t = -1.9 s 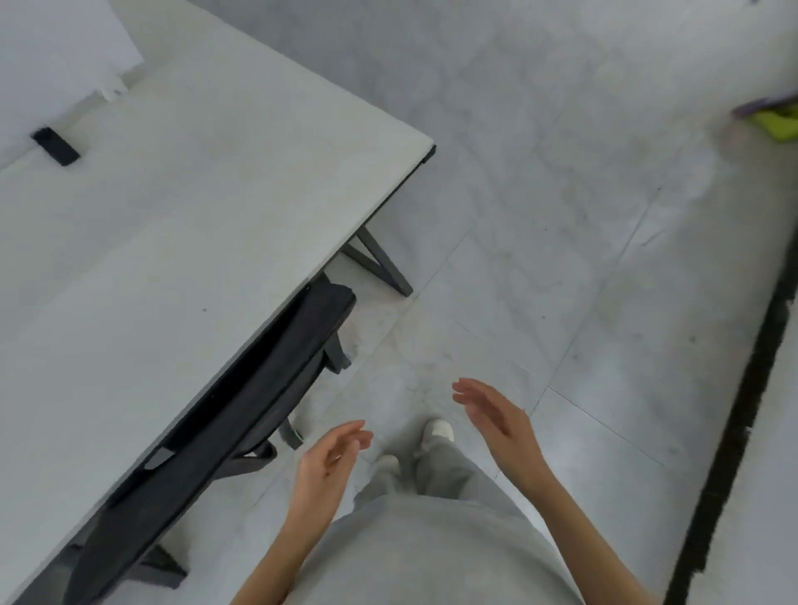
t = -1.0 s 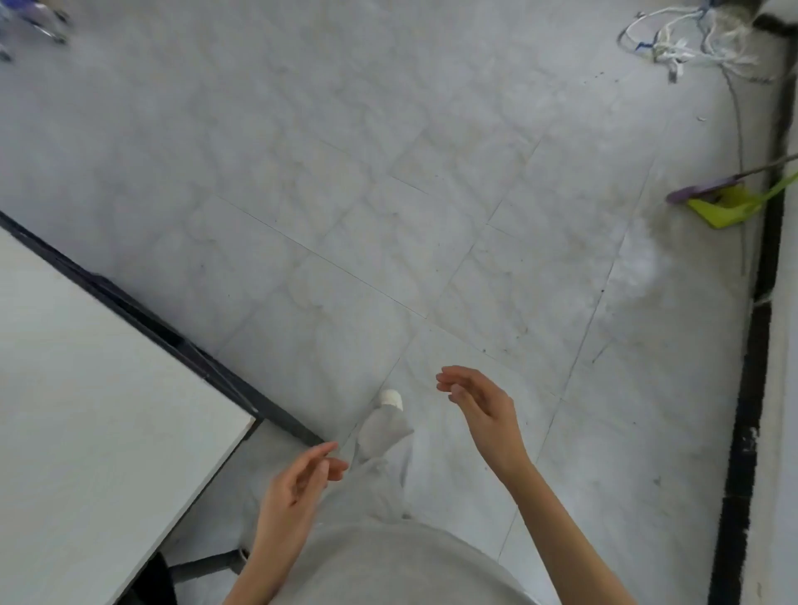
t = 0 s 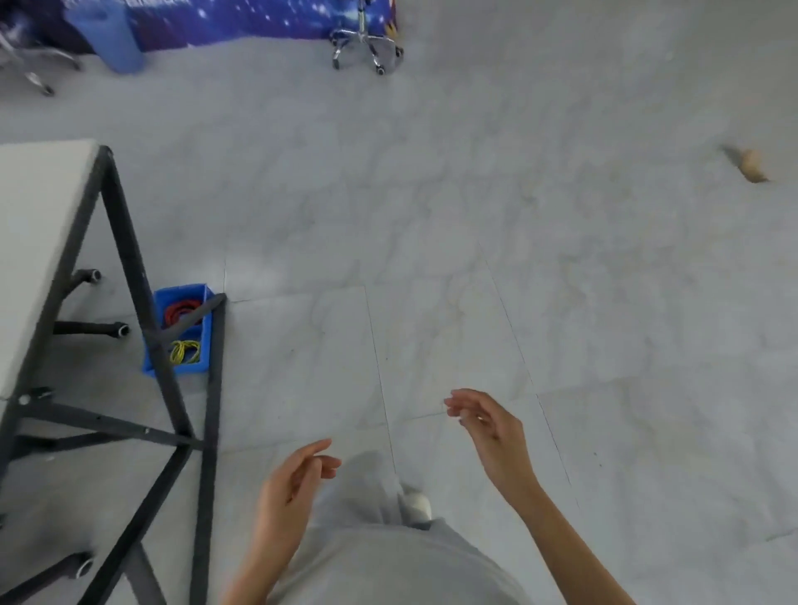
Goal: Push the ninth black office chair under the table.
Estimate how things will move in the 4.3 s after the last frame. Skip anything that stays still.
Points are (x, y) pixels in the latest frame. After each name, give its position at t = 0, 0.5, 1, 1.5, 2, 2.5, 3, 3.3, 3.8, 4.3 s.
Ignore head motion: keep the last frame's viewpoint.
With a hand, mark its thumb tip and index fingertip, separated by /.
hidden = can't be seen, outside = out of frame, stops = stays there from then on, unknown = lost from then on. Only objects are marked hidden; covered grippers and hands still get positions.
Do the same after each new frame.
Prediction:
black office chair with black base: (81, 312) (81, 312) (81, 312) (81, 312) (81, 312) (81, 312) (81, 312) (81, 312) outside outside
left hand: (314, 467)/(332, 449) (329, 200)/(341, 176) (294, 98)/(300, 81) (222, 45)/(223, 28) outside outside outside outside outside outside
right hand: (464, 414)/(449, 398) (432, 231)/(418, 218) (367, 92)/(358, 82) (259, 9)/(250, 5) outside outside outside outside outside outside

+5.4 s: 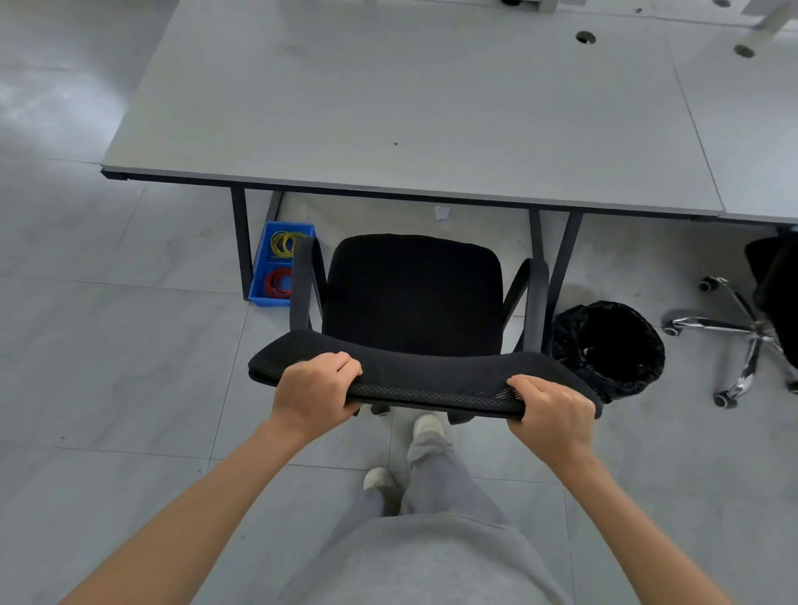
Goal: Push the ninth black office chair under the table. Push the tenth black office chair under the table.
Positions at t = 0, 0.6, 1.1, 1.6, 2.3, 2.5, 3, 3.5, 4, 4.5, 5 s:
black office chair with black base: (414, 327) (440, 281) (453, 268) (450, 263) (639, 260) stops
black office chair with chrome base: (773, 299) (773, 299) (773, 299) (773, 299) (773, 299) (773, 299) (773, 299) (773, 299) (773, 299) (773, 299) outside
left hand: (356, 398)/(352, 379) (405, 306)/(398, 293) (427, 254)/(427, 238) (430, 223)/(428, 204) (529, 207)/(536, 203) (551, 260)/(573, 259) (789, 403)/outside outside outside outside outside
right hand: (520, 403)/(511, 392) (543, 307)/(540, 300) (559, 255)/(559, 239) (552, 240)/(552, 219) (598, 208)/(592, 197) (666, 295)/(659, 281) (735, 578)/(746, 563) outside outside outside outside

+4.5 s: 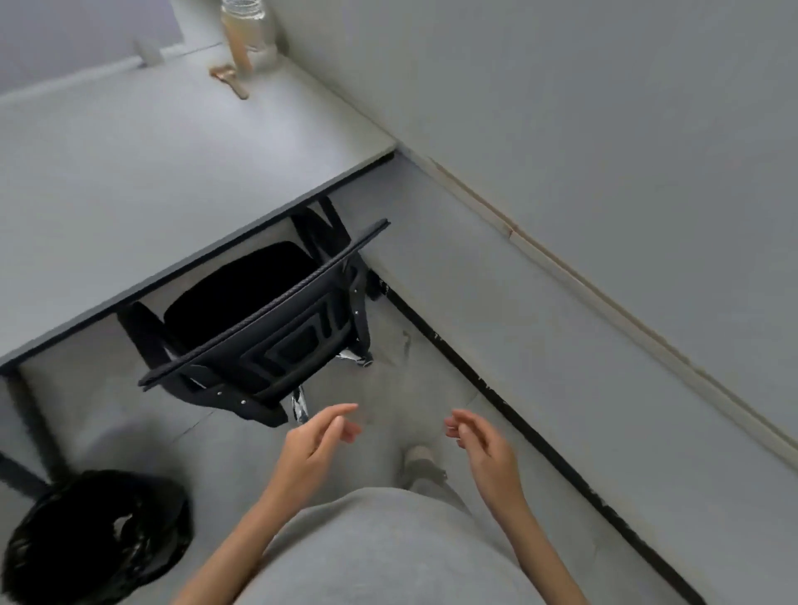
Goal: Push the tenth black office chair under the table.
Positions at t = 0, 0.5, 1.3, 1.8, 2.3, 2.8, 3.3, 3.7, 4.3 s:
black office chair with chrome base: (262, 324) (275, 324) (278, 313) (276, 360) (272, 390) (263, 378) (256, 369) (235, 350) (238, 340)
left hand: (343, 420)/(365, 409) (241, 372)/(213, 337) (244, 302)/(233, 310) (273, 395)/(262, 395) (210, 465)/(206, 478) (210, 490)/(186, 485) (180, 445)/(164, 433) (90, 358)/(73, 361) (79, 310)/(71, 327)
right hand: (459, 429)/(447, 417) (330, 289)/(309, 259) (307, 238)/(296, 240) (331, 290)/(317, 289) (343, 366)/(330, 366) (315, 363)/(295, 355) (288, 328)/(273, 320) (225, 296)/(220, 291) (213, 284)/(203, 272)

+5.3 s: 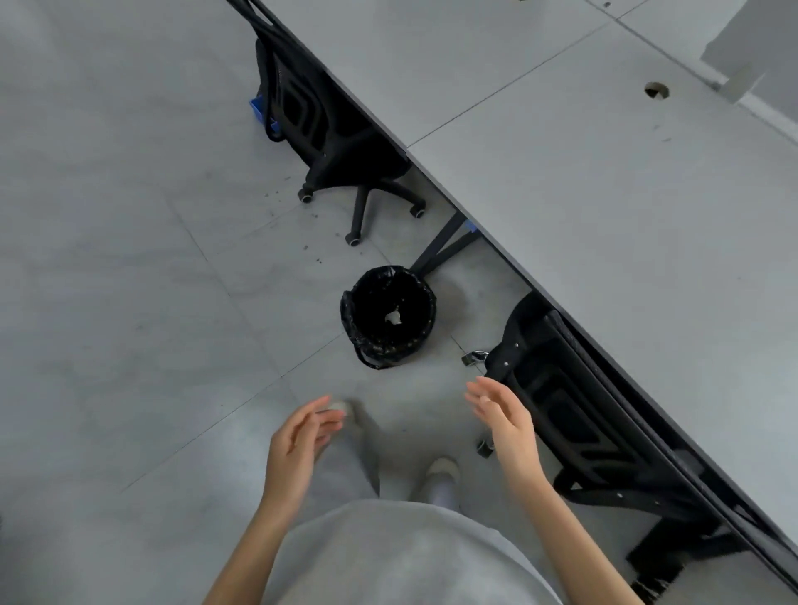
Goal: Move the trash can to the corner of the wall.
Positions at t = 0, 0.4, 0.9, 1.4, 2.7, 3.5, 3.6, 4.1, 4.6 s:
trash can with black liner: (389, 316) (389, 316) (389, 316) (390, 312) (354, 385) outside outside outside outside
left hand: (314, 415)/(332, 400) (296, 305)/(312, 303) (314, 284)/(324, 286) (354, 277)/(358, 272) (341, 285)/(357, 282) outside outside outside outside
right hand: (482, 403)/(469, 383) (404, 357)/(401, 342) (387, 333)/(390, 333) (409, 329)/(419, 332) (335, 487)/(351, 486) outside outside outside outside

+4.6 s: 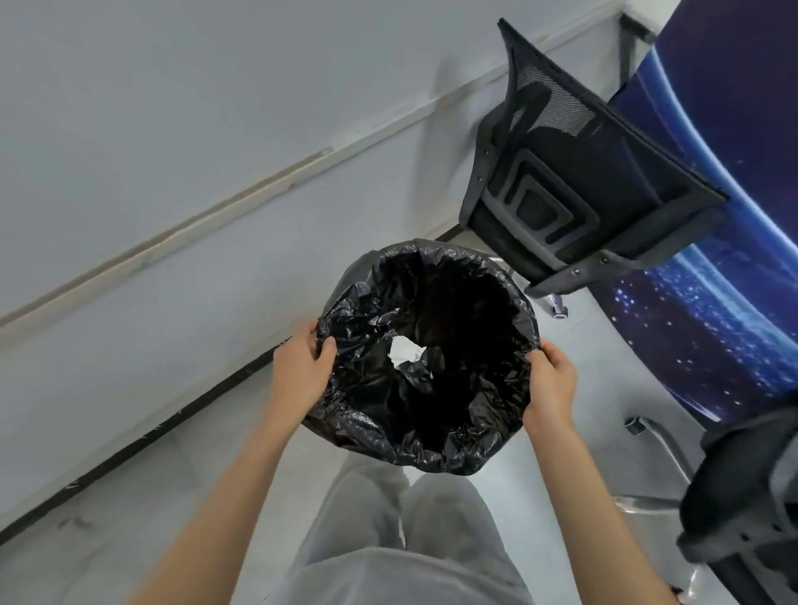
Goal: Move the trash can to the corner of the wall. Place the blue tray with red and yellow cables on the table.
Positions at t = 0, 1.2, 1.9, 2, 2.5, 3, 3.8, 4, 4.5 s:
trash can with black liner: (421, 355) (426, 286) (425, 278) (425, 278) (425, 278) (425, 278) hidden hidden hidden
left hand: (329, 335)/(328, 326) (391, 270)/(387, 264) (380, 260)/(371, 261) (376, 262)/(370, 259) (430, 244)/(441, 238) (562, 268)/(585, 273) outside outside outside
right hand: (526, 361)/(520, 340) (469, 280)/(469, 273) (472, 272)/(483, 269) (475, 276)/(485, 270) (538, 288)/(532, 277) (630, 370)/(626, 352) outside outside outside

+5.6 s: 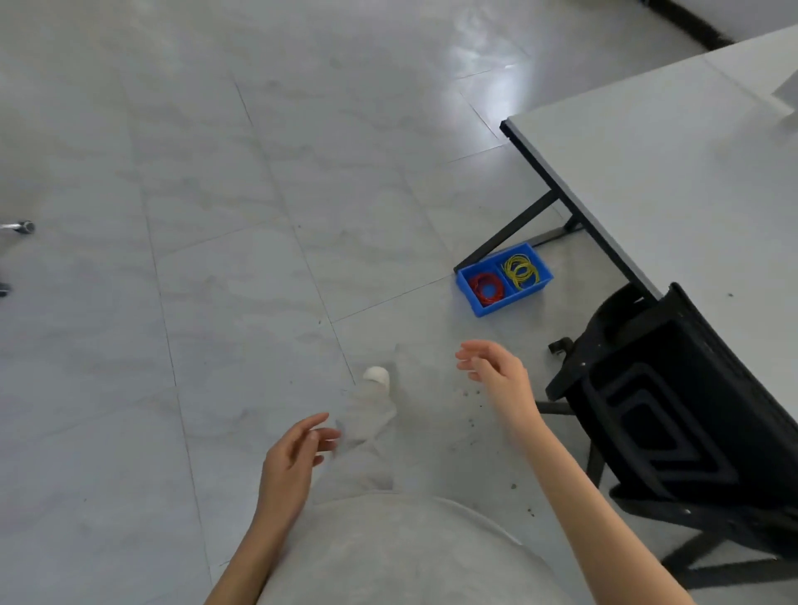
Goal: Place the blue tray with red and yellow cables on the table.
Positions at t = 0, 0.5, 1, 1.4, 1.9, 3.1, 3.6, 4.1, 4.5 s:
blue tray with red and yellow cables: (504, 278) (504, 278) (504, 278) (504, 278) (504, 278) (494, 281) (459, 304) (455, 313) (454, 330)
left hand: (314, 431)/(333, 417) (407, 137)/(421, 137) (407, 105)/(423, 100) (415, 99)/(423, 99) (435, 214)/(440, 223) (452, 282)/(459, 285) (413, 309)/(419, 317) (447, 302)/(449, 309) (457, 287)/(468, 283)
right hand: (476, 361)/(460, 346) (479, 246)/(471, 234) (486, 127)/(483, 117) (447, 161)/(453, 151) (436, 245)/(440, 242) (438, 311)/(443, 309) (426, 325)/(424, 325) (426, 336)/(427, 341) (443, 362)/(448, 370)

